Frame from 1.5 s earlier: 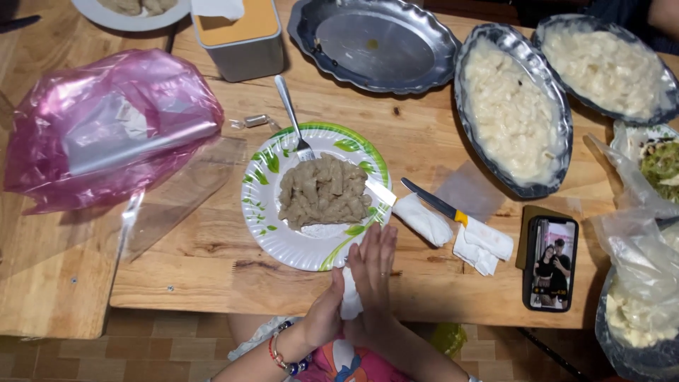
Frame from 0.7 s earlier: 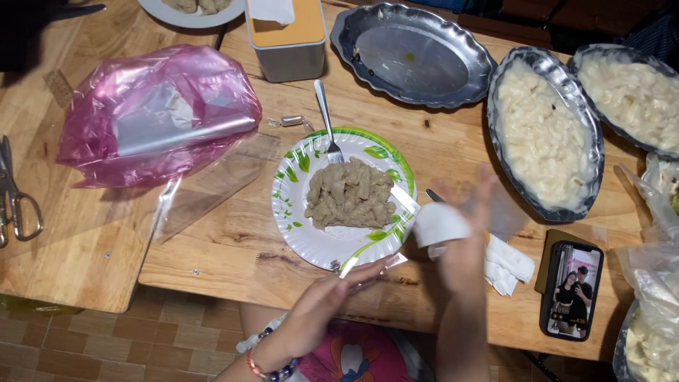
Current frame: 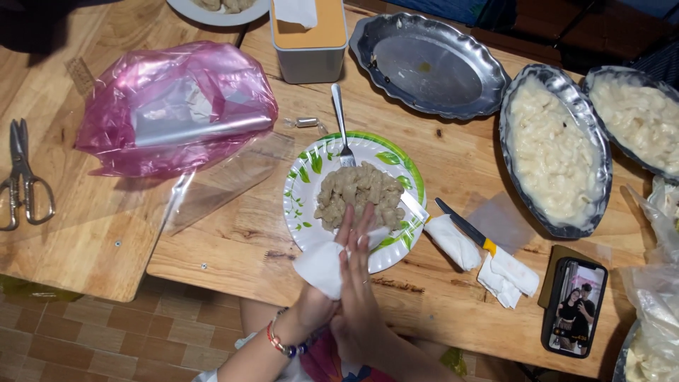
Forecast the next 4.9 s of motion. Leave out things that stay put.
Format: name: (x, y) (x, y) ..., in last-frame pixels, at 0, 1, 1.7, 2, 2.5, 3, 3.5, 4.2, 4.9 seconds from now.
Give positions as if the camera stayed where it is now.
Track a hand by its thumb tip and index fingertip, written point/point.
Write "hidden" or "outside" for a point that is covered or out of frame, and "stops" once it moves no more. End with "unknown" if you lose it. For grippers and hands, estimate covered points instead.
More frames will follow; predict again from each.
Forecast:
white paper tissue: (321, 267) (289, 272) (203, 200) (171, 173) (124, 134) stops
yellow knife with tissue-wrapped handle: (434, 225) (434, 225) (434, 225) (434, 225) (434, 225) (435, 228) (464, 233) (398, 256) (416, 238)
small clear plastic wrapper sheet: hidden (226, 224) (128, 259) (138, 245) (232, 227) (326, 229) (257, 202) (253, 220) (258, 224)
left hand: (340, 262)/(361, 234) (173, 232)/(213, 190) (73, 281)/(102, 229) (83, 267)/(119, 218) (191, 234)/(233, 201) (295, 222)/(326, 194) (222, 208)/(244, 171) (218, 226)/(242, 190) (223, 228)/(248, 194)
right hand: (349, 298)/(360, 237) (305, 281)/(287, 246) (133, 146)/(115, 138) (113, 162)/(108, 153) (389, 182)/(377, 161) (452, 266)/(471, 236) (488, 267)/(488, 236) (426, 271)/(408, 253) (438, 249)/(427, 234)

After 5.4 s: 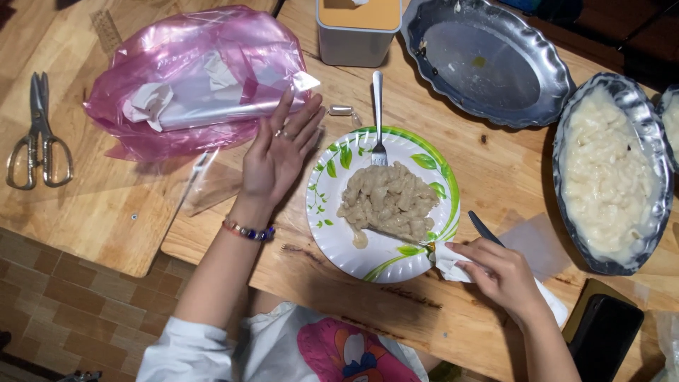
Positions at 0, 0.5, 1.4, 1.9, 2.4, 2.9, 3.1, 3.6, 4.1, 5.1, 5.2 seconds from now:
yellow knife with tissue-wrapped handle: (436, 250) (433, 223) (458, 237) (436, 222) (426, 208) (480, 229) (468, 219) (482, 220) (459, 216) (455, 247) (462, 246)
small clear plastic wrapper sheet: (298, 108) (318, 113) (325, 88) (330, 88) (332, 87) (329, 83) (331, 82) (327, 82) (325, 90) stops
left hand: (264, 116)/(292, 90) (289, 105)/(316, 89) (301, 75)/(327, 57) (307, 76)/(336, 64) (310, 80)/(337, 67) (309, 76)/(339, 65) (310, 76)/(339, 65) (305, 75)/(335, 65) (302, 84)/(329, 72) stops
right hand: (463, 263)/(450, 246) (455, 241)/(448, 221) (484, 261)/(496, 251) (458, 230)/(464, 228) (445, 225)/(450, 218) (504, 246)/(506, 238) (490, 236)/(494, 223) (519, 220)/(508, 223) (483, 222)/(490, 234) (482, 259)/(478, 250) (488, 260)/(486, 251)

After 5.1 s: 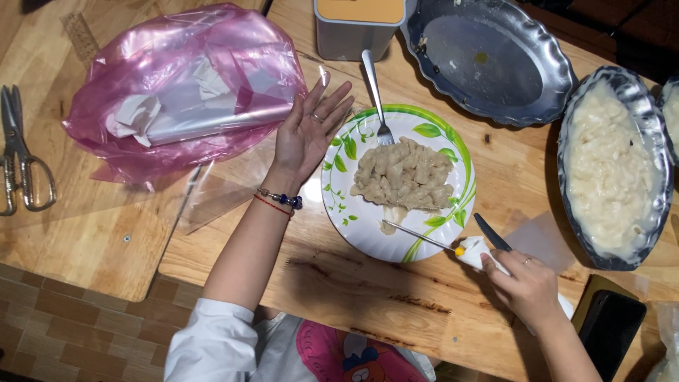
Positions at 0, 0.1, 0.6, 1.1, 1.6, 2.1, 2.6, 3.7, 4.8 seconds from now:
yellow knife with tissue-wrapped handle: (460, 251) (468, 250) (473, 251) (467, 260) (478, 254) (463, 264) (473, 244) (468, 246) (467, 231)
right hand: (488, 262)/(484, 254) (494, 263)/(491, 254) (502, 267)/(499, 258) (496, 276)/(494, 267) (501, 275)/(504, 267) (490, 278)/(492, 274) (504, 251)/(498, 254) (496, 249)/(503, 256) (494, 234)/(496, 246)

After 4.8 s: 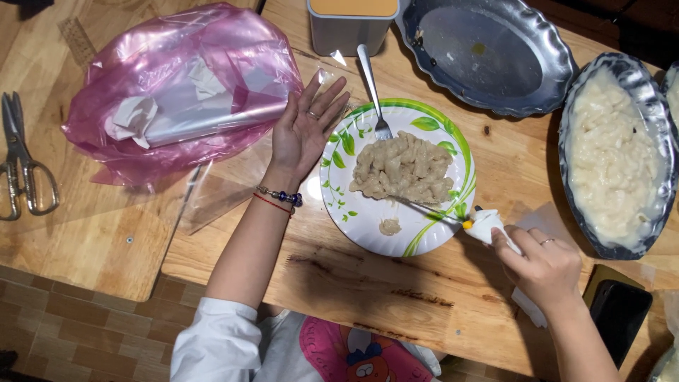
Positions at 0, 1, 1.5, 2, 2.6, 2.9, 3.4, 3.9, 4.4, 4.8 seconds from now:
yellow knife with tissue-wrapped handle: (468, 225) (464, 229) (456, 235) (465, 213) (474, 219) (477, 241) (449, 215) (465, 225) (464, 222) (485, 225)
right hand: (496, 227)/(498, 239) (496, 234)/(497, 243) (485, 239)/(489, 244) (489, 227)/(492, 224) (500, 227)/(506, 235) (506, 248)/(509, 249) (476, 216)/(486, 233) (493, 224)/(501, 241) (495, 223)/(498, 233) (518, 225)/(523, 242)

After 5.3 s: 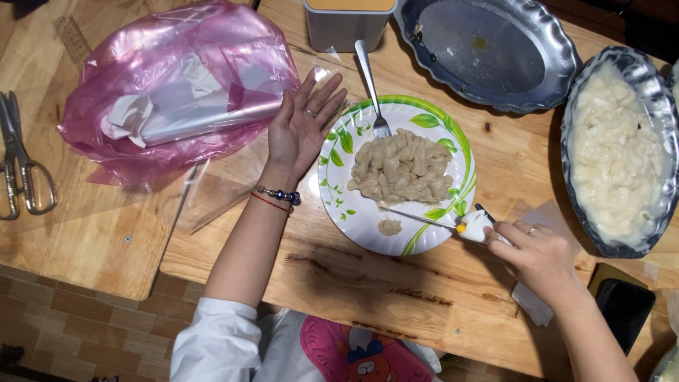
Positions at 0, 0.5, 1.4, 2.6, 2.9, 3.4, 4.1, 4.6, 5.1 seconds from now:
yellow knife with tissue-wrapped handle: (462, 227) (462, 228) (472, 239) (437, 265) (445, 259) (455, 255) (477, 271) (510, 290) (511, 291)
small lump of beige paste: (389, 227) (389, 227) (389, 227) (381, 229) (384, 227) (393, 225) (385, 242) (399, 246) (393, 254)
small clear plastic wrapper sheet: (320, 91) (321, 92) (321, 93) (299, 123) (307, 194) (336, 202) (390, 247) (388, 252) (393, 253)
left hand: (288, 89)/(318, 71) (288, 88)/(317, 70) (288, 88)/(317, 72) (269, 118)/(304, 81) (288, 192)/(321, 164) (317, 191)/(345, 168) (369, 212)/(414, 211) (367, 217)/(415, 226) (367, 221)/(416, 229)
right hand: (490, 231)/(496, 243) (492, 231)/(497, 236) (499, 255)/(505, 250) (458, 277)/(460, 286) (466, 265)/(469, 271) (478, 260)/(476, 265) (510, 289)/(513, 293) (554, 327)/(557, 301) (552, 324)/(555, 299)

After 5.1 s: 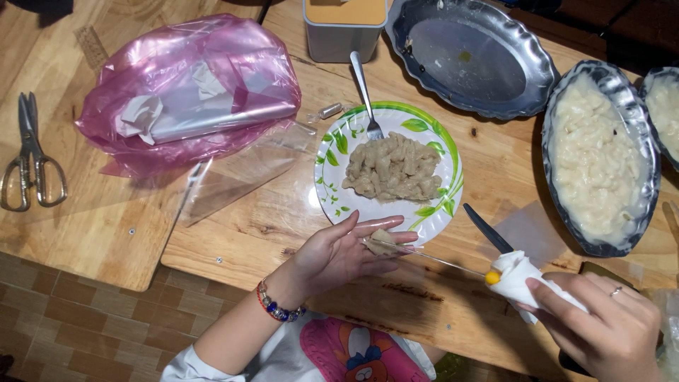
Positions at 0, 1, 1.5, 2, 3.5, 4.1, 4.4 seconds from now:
yellow knife with tissue-wrapped handle: (492, 278) (474, 213) (462, 210) (502, 223) (522, 267) (506, 268) (515, 269)
small lump of beige paste: (382, 243) (325, 209) (379, 221) (389, 225) (406, 238) (405, 237) (404, 249)
small clear plastic wrapper sheet: (382, 242) (333, 210) (387, 218) (397, 218) (409, 228) (410, 230) (405, 241)
left hand: (358, 211)/(404, 221) (296, 188)/(340, 174) (361, 191)/(404, 187) (372, 189)/(414, 189) (391, 215)/(432, 223) (393, 219)/(427, 212) (383, 216)/(423, 229)
right hand: (530, 307)/(533, 283) (496, 235)/(495, 235) (485, 230)/(478, 226) (516, 249)/(517, 235) (571, 274)/(550, 265) (530, 283)/(525, 258) (546, 284)/(533, 259)

